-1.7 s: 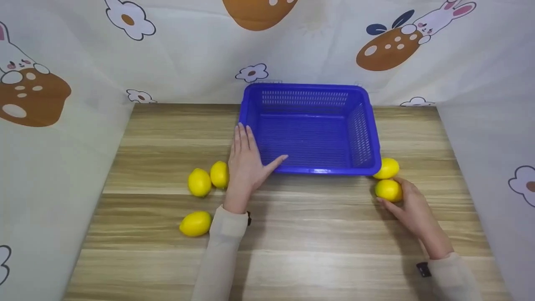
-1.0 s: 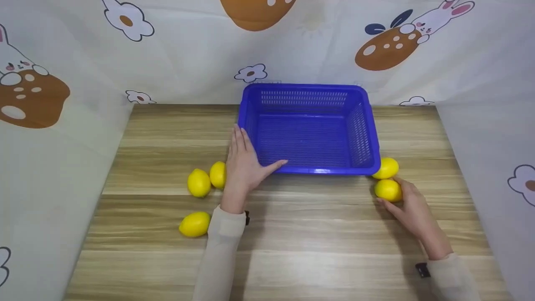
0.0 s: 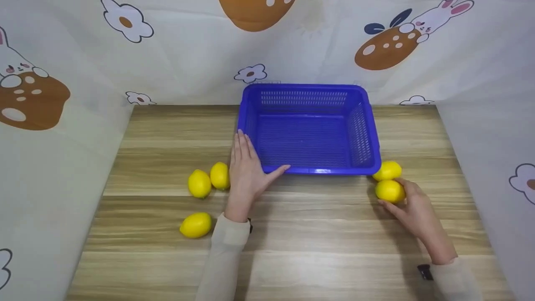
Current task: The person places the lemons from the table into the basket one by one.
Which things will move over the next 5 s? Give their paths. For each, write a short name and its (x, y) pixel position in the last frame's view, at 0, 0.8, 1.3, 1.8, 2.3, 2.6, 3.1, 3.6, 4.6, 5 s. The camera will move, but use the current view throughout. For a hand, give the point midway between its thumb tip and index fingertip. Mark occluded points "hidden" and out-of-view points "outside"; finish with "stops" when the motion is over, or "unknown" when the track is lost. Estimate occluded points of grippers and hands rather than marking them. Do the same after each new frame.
yellow lemon: (390, 191) (392, 186) (395, 182) (393, 177) (391, 173) (391, 168) (386, 159) (382, 155) (375, 146) (368, 145)
right hand: (386, 193) (387, 187) (391, 183) (389, 179) (387, 173) (385, 168) (380, 159) (377, 154) (369, 147) (362, 144)

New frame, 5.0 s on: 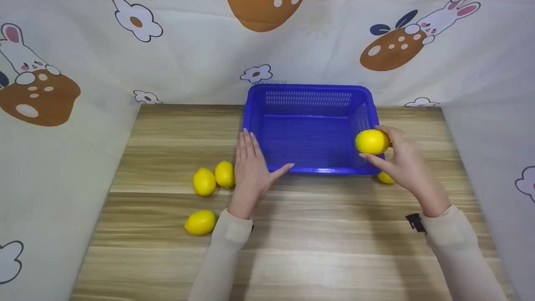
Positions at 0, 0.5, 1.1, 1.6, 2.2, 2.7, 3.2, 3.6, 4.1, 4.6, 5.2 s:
yellow lemon: (372, 142) (364, 139) (361, 136) (360, 133) (357, 131) (310, 122) stops
right hand: (366, 144) (358, 141) (355, 138) (354, 135) (350, 133) (353, 133) (357, 135) (360, 140) (365, 144) (375, 150) (384, 154)

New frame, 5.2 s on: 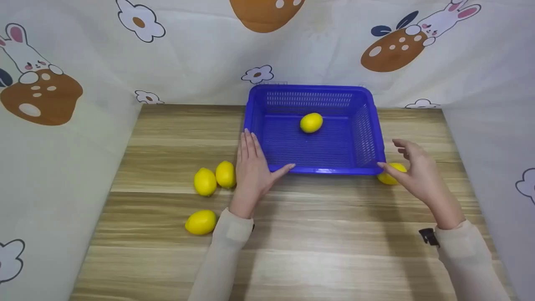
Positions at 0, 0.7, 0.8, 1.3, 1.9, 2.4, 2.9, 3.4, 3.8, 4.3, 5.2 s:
right hand: (384, 155) (393, 160) (394, 160) (395, 165) (393, 169) (390, 171) (388, 172) (386, 172) stops

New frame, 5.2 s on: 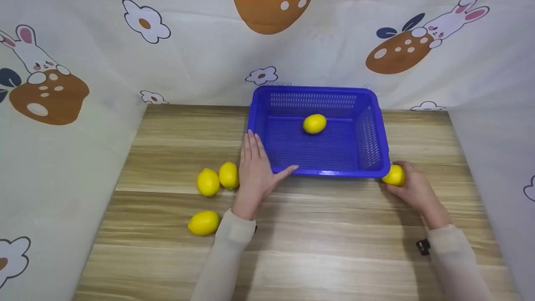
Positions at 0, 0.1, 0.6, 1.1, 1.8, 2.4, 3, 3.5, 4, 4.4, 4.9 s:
yellow lemon: (394, 175) (394, 175) (397, 173) (401, 171) (405, 169) (410, 166) (413, 162) (417, 158) (418, 152) (418, 149) (417, 144)
right hand: (386, 177) (387, 177) (391, 175) (394, 174) (398, 170) (403, 167) (405, 163) (408, 159) (409, 155) (409, 152) (407, 146)

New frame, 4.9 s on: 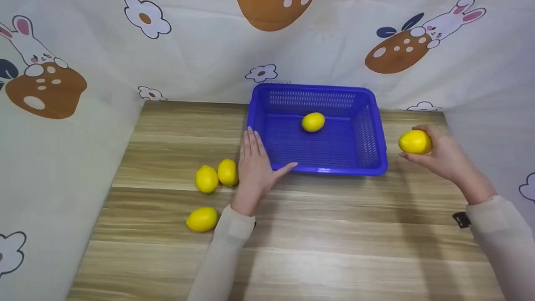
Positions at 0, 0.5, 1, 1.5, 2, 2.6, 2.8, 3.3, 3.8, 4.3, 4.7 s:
yellow lemon: (415, 142) (412, 136) (406, 133) (400, 132) (394, 124) (385, 121) (382, 119) (373, 119) (366, 119) (332, 138) (332, 138)
right hand: (405, 145) (403, 138) (397, 133) (391, 131) (384, 128) (375, 126) (371, 124) (362, 124) stops

